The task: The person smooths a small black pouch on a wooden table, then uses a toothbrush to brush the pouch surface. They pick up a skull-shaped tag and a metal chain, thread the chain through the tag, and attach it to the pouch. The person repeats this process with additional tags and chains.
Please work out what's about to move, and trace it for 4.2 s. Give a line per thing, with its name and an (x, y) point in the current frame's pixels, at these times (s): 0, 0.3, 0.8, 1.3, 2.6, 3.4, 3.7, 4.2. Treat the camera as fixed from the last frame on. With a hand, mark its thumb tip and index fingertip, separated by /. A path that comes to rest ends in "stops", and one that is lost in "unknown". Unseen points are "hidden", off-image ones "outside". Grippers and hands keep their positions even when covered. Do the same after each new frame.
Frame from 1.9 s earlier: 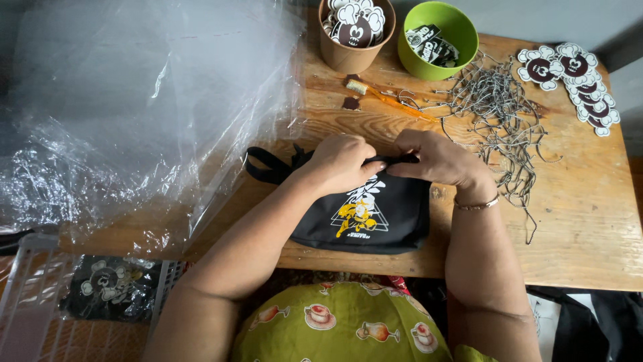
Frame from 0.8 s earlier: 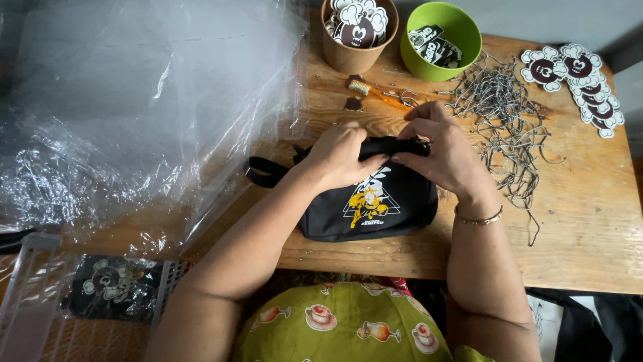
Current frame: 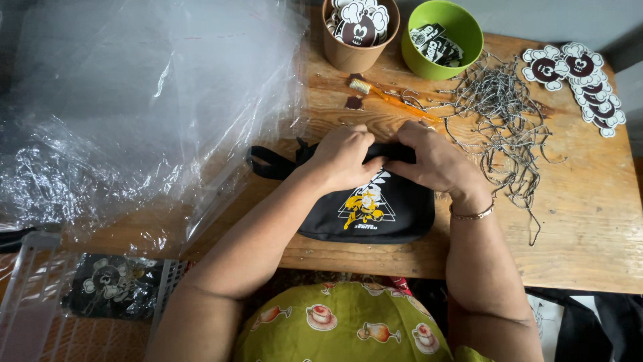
black printed pouch: (367, 196) (367, 198) (376, 181) (373, 177) (369, 174) (368, 180) stops
left hand: (380, 161)/(365, 154) (379, 158)/(378, 151) (369, 134)/(349, 128) (357, 131)/(342, 127) (334, 129)/(333, 116) (413, 194)/(401, 132) (412, 193)/(400, 135) (413, 189)/(391, 138)
right hand: (386, 169)/(390, 152) (387, 168)/(399, 165) (400, 142)/(413, 148) (390, 122)/(406, 137) (391, 121)/(394, 125) (409, 146)/(407, 126) (401, 145)/(399, 137) (396, 141)/(405, 146)

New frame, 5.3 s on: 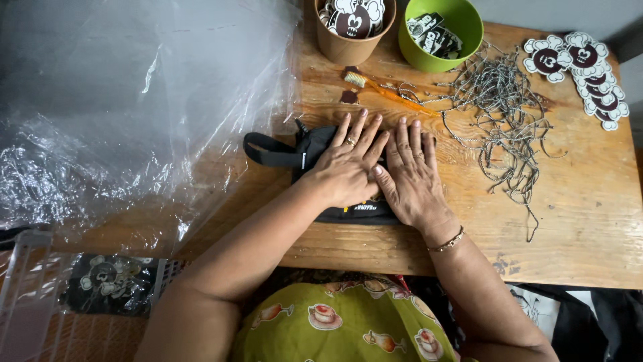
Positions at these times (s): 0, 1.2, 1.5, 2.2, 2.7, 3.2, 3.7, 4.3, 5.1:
black printed pouch: (364, 175) (374, 168) (373, 167) (374, 167) (372, 161) stops
orange toothbrush: (389, 95) (387, 91) (387, 84) (413, 140) (440, 144) (440, 146) (447, 146) (437, 139) (390, 143)
left hand: (382, 179)/(387, 135) (388, 170)/(369, 136) (387, 169)/(364, 134) (387, 170)/(358, 105) (386, 163)/(362, 104) (383, 165)/(356, 94) (386, 165)/(355, 98) (385, 164)/(351, 95) (381, 165)/(349, 96)
right hand: (370, 170)/(389, 134) (393, 101)/(390, 80) (394, 87)/(393, 81) (420, 144)/(423, 137) (448, 150)/(453, 144) (447, 152)/(458, 154) (454, 156)/(459, 146) (433, 141)/(442, 135) (395, 150)/(401, 145)

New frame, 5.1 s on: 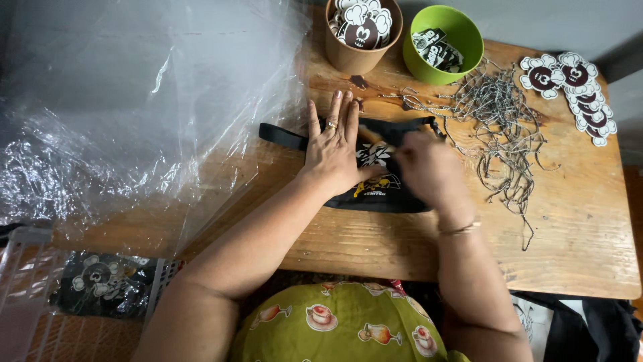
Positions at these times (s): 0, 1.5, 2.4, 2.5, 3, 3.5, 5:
orange toothbrush: (393, 150) (384, 152) (455, 139) (432, 152) (434, 133) (370, 146) (381, 152)
left hand: (385, 171)/(355, 104) (389, 169)/(354, 104) (389, 166)/(355, 101) (389, 168)/(357, 100) (372, 134)/(359, 104) (330, 130)/(324, 128) (341, 120)/(331, 120)
right hand: (397, 157)/(403, 152) (388, 158)/(393, 154) (458, 152)/(466, 146) (422, 146)/(426, 143) (441, 147)/(444, 141) (374, 158)/(379, 154) (389, 164)/(394, 161)

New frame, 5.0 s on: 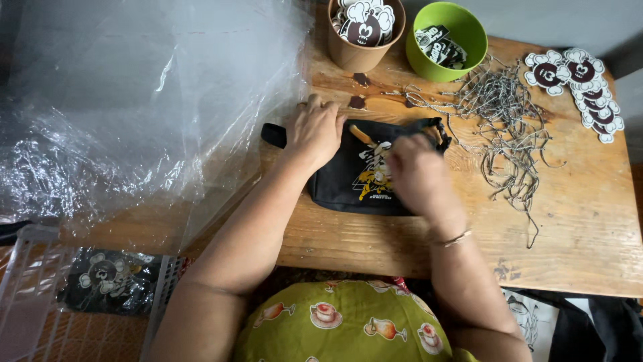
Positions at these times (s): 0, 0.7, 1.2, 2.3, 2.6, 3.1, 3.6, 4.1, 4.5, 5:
orange toothbrush: (383, 150) (428, 149) (456, 137) (398, 155) (439, 161) (361, 139) (447, 141) (448, 155) (434, 186) (390, 198)
left hand: (343, 118)/(333, 118) (403, 171)/(372, 116) (399, 178)/(367, 116) (392, 183)/(368, 111) (396, 181)/(364, 113) (407, 184)/(398, 168) (412, 197)/(386, 134) (411, 182)/(376, 115) (403, 155)/(377, 115) (402, 151)/(378, 119)
right hand: (391, 162)/(396, 158) (431, 155)/(435, 151) (464, 149)/(470, 143) (396, 157)/(398, 150) (446, 168)/(451, 162) (372, 148)/(366, 137) (446, 144)/(448, 141) (458, 160)/(456, 157) (444, 189)/(444, 187) (397, 202)/(398, 194)

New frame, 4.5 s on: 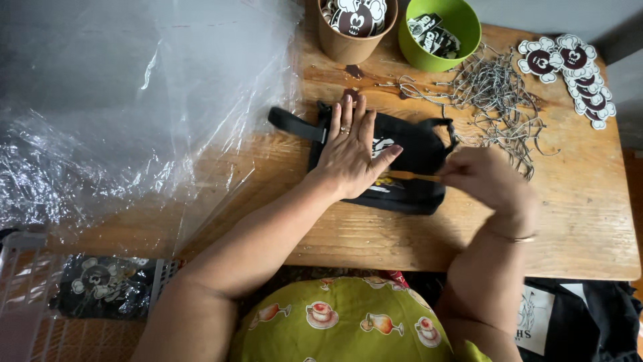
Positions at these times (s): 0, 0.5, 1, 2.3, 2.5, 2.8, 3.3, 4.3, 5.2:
orange toothbrush: (431, 178) (387, 192) (468, 144) (432, 115) (435, 112) (427, 111) (432, 118) (421, 132) (417, 135)
left hand: (399, 148)/(371, 108) (399, 144)/(373, 112) (408, 176)/(391, 122) (413, 170)/(391, 124) (410, 176)/(389, 123) (403, 146)/(401, 111) (410, 146)/(403, 138) (409, 141)/(403, 138) (397, 141)/(400, 129)
right hand: (441, 181)/(441, 179) (394, 196)/(395, 188) (469, 156)/(476, 149) (421, 134)/(432, 112) (415, 132)/(427, 115) (423, 130)/(426, 121) (425, 132)/(427, 124) (406, 147)/(403, 133) (405, 144)/(413, 125)

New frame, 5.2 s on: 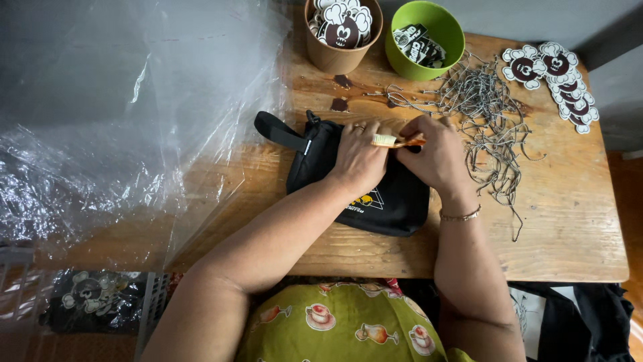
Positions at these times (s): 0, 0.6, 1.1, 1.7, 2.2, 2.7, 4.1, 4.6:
black printed pouch: (360, 178) (360, 174) (374, 169) (374, 168) (372, 166) (371, 166) (367, 168) (366, 169)
orange toothbrush: (405, 143) (420, 139) (437, 135) (428, 141) (445, 126) (398, 140) (436, 147) (437, 148)
left hand: (386, 150)/(388, 138) (385, 147)/(388, 129) (408, 164)/(393, 131) (408, 163)/(394, 130) (406, 167)/(386, 128) (392, 128)/(363, 109) (374, 177)/(341, 123) (373, 179)/(339, 120)
right hand: (393, 152)/(401, 134) (405, 143)/(412, 136) (425, 134)/(432, 127) (420, 136)/(428, 134) (422, 138)/(442, 131) (401, 146)/(399, 140) (439, 152)/(446, 148) (440, 153)/(445, 148)

